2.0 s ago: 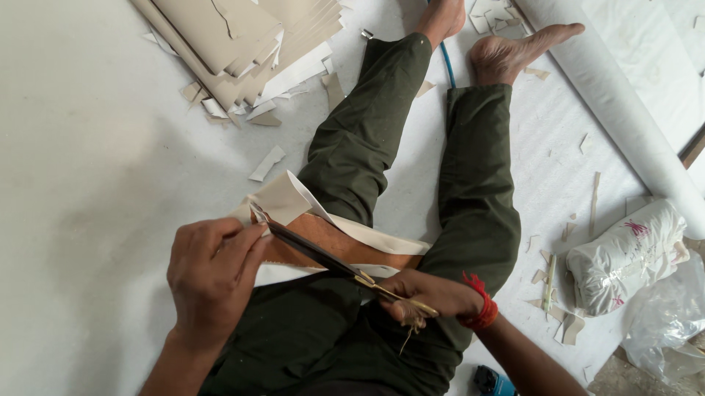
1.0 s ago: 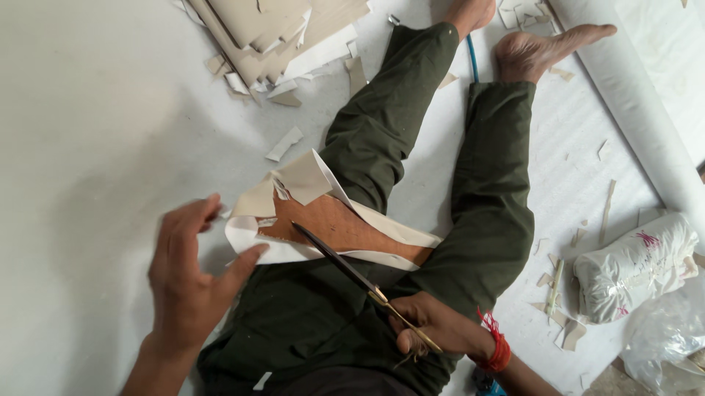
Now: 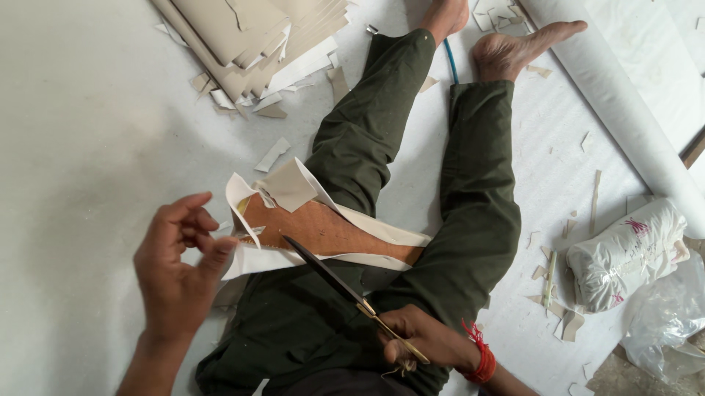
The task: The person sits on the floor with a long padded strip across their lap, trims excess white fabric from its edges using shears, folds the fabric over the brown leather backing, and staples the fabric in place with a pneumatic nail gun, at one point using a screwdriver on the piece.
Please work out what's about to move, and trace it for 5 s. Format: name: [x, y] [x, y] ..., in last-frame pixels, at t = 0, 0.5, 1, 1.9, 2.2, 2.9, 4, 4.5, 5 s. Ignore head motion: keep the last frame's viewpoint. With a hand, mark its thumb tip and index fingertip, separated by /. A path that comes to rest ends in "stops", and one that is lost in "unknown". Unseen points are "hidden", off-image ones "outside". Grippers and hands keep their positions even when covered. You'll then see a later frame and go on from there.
long padded strip with white fabric and brown backing: [344, 236] [344, 236] [354, 241] [347, 240] [346, 238] [346, 239] [272, 238] [316, 228] [343, 244]
large shears with brass handles: [362, 305] [368, 309] [385, 295] [344, 290] [338, 272] [336, 269] [479, 321] [504, 322] [517, 315]
left hand: [238, 239]/[206, 200] [206, 233]/[186, 218] [250, 229]/[230, 215] [239, 247]/[252, 237] [257, 246]/[268, 234] [260, 253]/[270, 237] [249, 226]/[255, 198] [307, 229]/[322, 193] [352, 252]/[353, 221]
right hand: [383, 352]/[395, 352] [388, 353]/[400, 356] [394, 345]/[396, 355] [375, 342]/[368, 339] [373, 327]/[368, 325] [358, 324]/[372, 314] [462, 358]/[451, 362] [476, 327]/[484, 354] [500, 336]/[527, 335]

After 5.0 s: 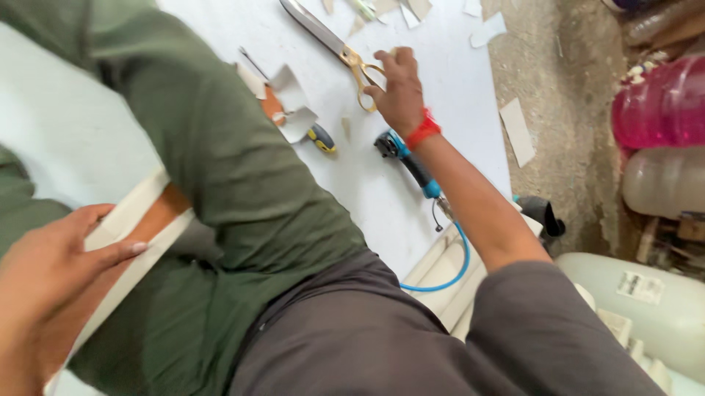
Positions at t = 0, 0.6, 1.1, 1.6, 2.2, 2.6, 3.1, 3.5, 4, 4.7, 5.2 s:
long padded strip with white fabric and brown backing: [127, 247] [134, 280] [150, 286] [129, 282] [156, 276] [149, 272] [237, 272] [234, 253] [214, 250] [196, 253] [188, 261]
large shears with brass handles: [348, 56] [353, 55] [353, 55] [353, 55] [353, 55] [353, 55] [353, 55] [350, 55] [353, 61] [348, 80] [306, 236]
left hand: [141, 242]/[117, 213] [152, 348]/[78, 328] [120, 206]/[22, 155] [80, 191]/[38, 136] [124, 182]/[98, 133] [88, 114]/[68, 94] [227, 200]/[231, 180] [227, 186]/[227, 177] [207, 190]/[203, 168] [162, 191]/[162, 185] [145, 178]/[137, 173]
right hand: [363, 89]/[374, 58] [152, 180]/[155, 186] [146, 179]/[138, 199] [141, 184]/[142, 192] [161, 170]/[150, 183] [144, 188]/[141, 195] [263, 282]/[257, 248] [355, 100]/[355, 78] [372, 94]/[373, 67] [350, 113]/[357, 129] [343, 266]/[354, 288]

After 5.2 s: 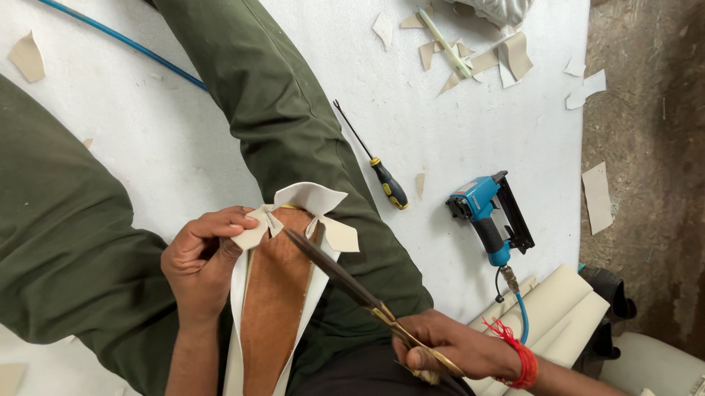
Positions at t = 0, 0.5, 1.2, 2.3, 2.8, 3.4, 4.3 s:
long padded strip with white fabric and brown backing: [271, 319] [267, 322] [271, 327] [276, 314] [278, 305] [279, 303] [283, 297]
large shears with brass handles: [380, 312] [359, 304] [377, 304] [372, 225] [372, 225] [363, 224] [352, 218]
left hand: [244, 234]/[238, 228] [247, 236]/[238, 227] [242, 215]/[237, 209] [245, 201]/[248, 193] [259, 182]/[261, 182] [255, 178]/[259, 176] [261, 205]/[266, 195]
right hand: [415, 355]/[416, 365] [391, 348]/[398, 360] [401, 362]/[411, 334] [395, 261]/[426, 240] [394, 257]/[418, 238] [386, 265]/[407, 238] [379, 260]/[398, 230]

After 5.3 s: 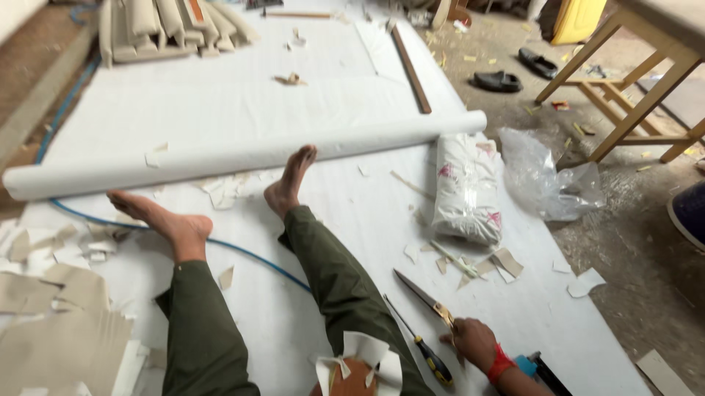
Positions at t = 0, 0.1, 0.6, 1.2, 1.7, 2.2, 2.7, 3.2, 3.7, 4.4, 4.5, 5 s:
long padded strip with white fabric and brown backing: [355, 374] [355, 362] [355, 359] [296, 361] outside outside outside outside outside outside outside outside
left hand: [175, 180]/[118, 191] [185, 188]/[116, 193] [189, 202]/[109, 191] [186, 199]/[104, 189] [292, 386]/[276, 350] outside/[274, 374] outside/[273, 358] outside/[267, 356] outside/[263, 368] [291, 394]/[274, 346] outside/[273, 354] outside/[287, 382]
right hand: [441, 338]/[457, 337] [440, 336]/[455, 336] [450, 338]/[451, 319] [417, 334]/[409, 327] [407, 361]/[399, 360] [495, 336]/[482, 340] [422, 372]/[423, 341] [404, 389]/[402, 372] outside [298, 395]/outside [298, 394]/[298, 395] outside

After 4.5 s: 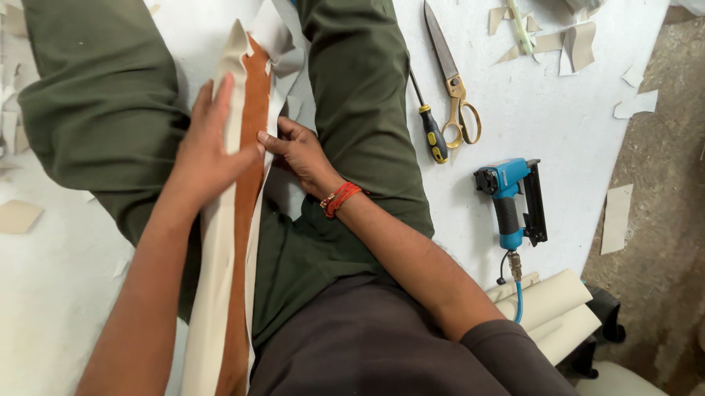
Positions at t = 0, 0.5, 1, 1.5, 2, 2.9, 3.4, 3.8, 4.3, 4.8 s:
long padded strip with white fabric and brown backing: [237, 220] [244, 241] [244, 232] [219, 202] [246, 209] [226, 199] [223, 198] [189, 182] [195, 149] [237, 228]
left hand: [256, 150]/[225, 77] [260, 184]/[244, 119] [245, 190]/[221, 131] [220, 139]/[183, 73] [242, 134]/[210, 74] [220, 150]/[188, 88] [218, 150]/[185, 88] [227, 174]/[212, 126] [202, 177]/[180, 120] [237, 204]/[213, 147]
right hand: [262, 133]/[261, 133] [269, 137]/[263, 136] [280, 139]/[284, 122] [303, 121]/[288, 126] [291, 124]/[284, 129] [272, 147]/[258, 159] [268, 149]/[258, 164] [228, 142]/[214, 172] [248, 140]/[231, 159] [271, 148]/[261, 157]

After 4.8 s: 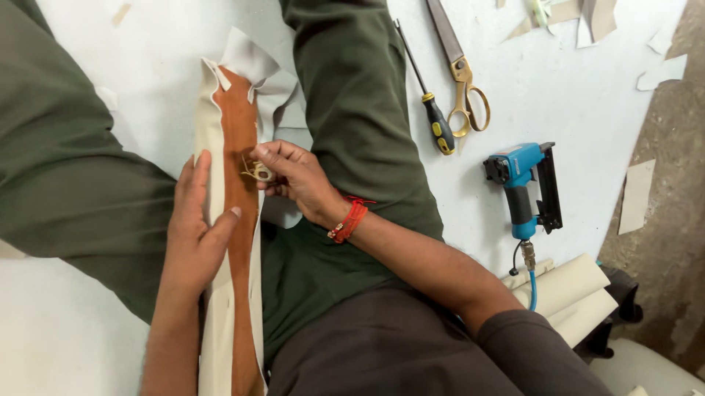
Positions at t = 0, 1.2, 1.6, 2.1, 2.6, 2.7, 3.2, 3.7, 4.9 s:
long padded strip with white fabric and brown backing: [236, 236] [235, 235] [236, 236] [238, 234] [236, 230] [236, 225] [237, 225] [251, 209] [232, 164]
left hand: [234, 212]/[201, 154] [219, 181]/[200, 137] [228, 192]/[210, 136] [223, 193]/[208, 139] [221, 193]/[206, 141] [221, 191]/[207, 139] [225, 200]/[210, 148] [238, 216]/[230, 169] [242, 117]/[192, 55]
right hand: [265, 148]/[255, 158] [266, 142]/[259, 151] [265, 144]/[259, 150] [267, 144]/[258, 152] [303, 115]/[263, 131] [306, 112]/[260, 133] [282, 128]/[263, 153] [252, 164]/[265, 185] [241, 69]/[242, 81]

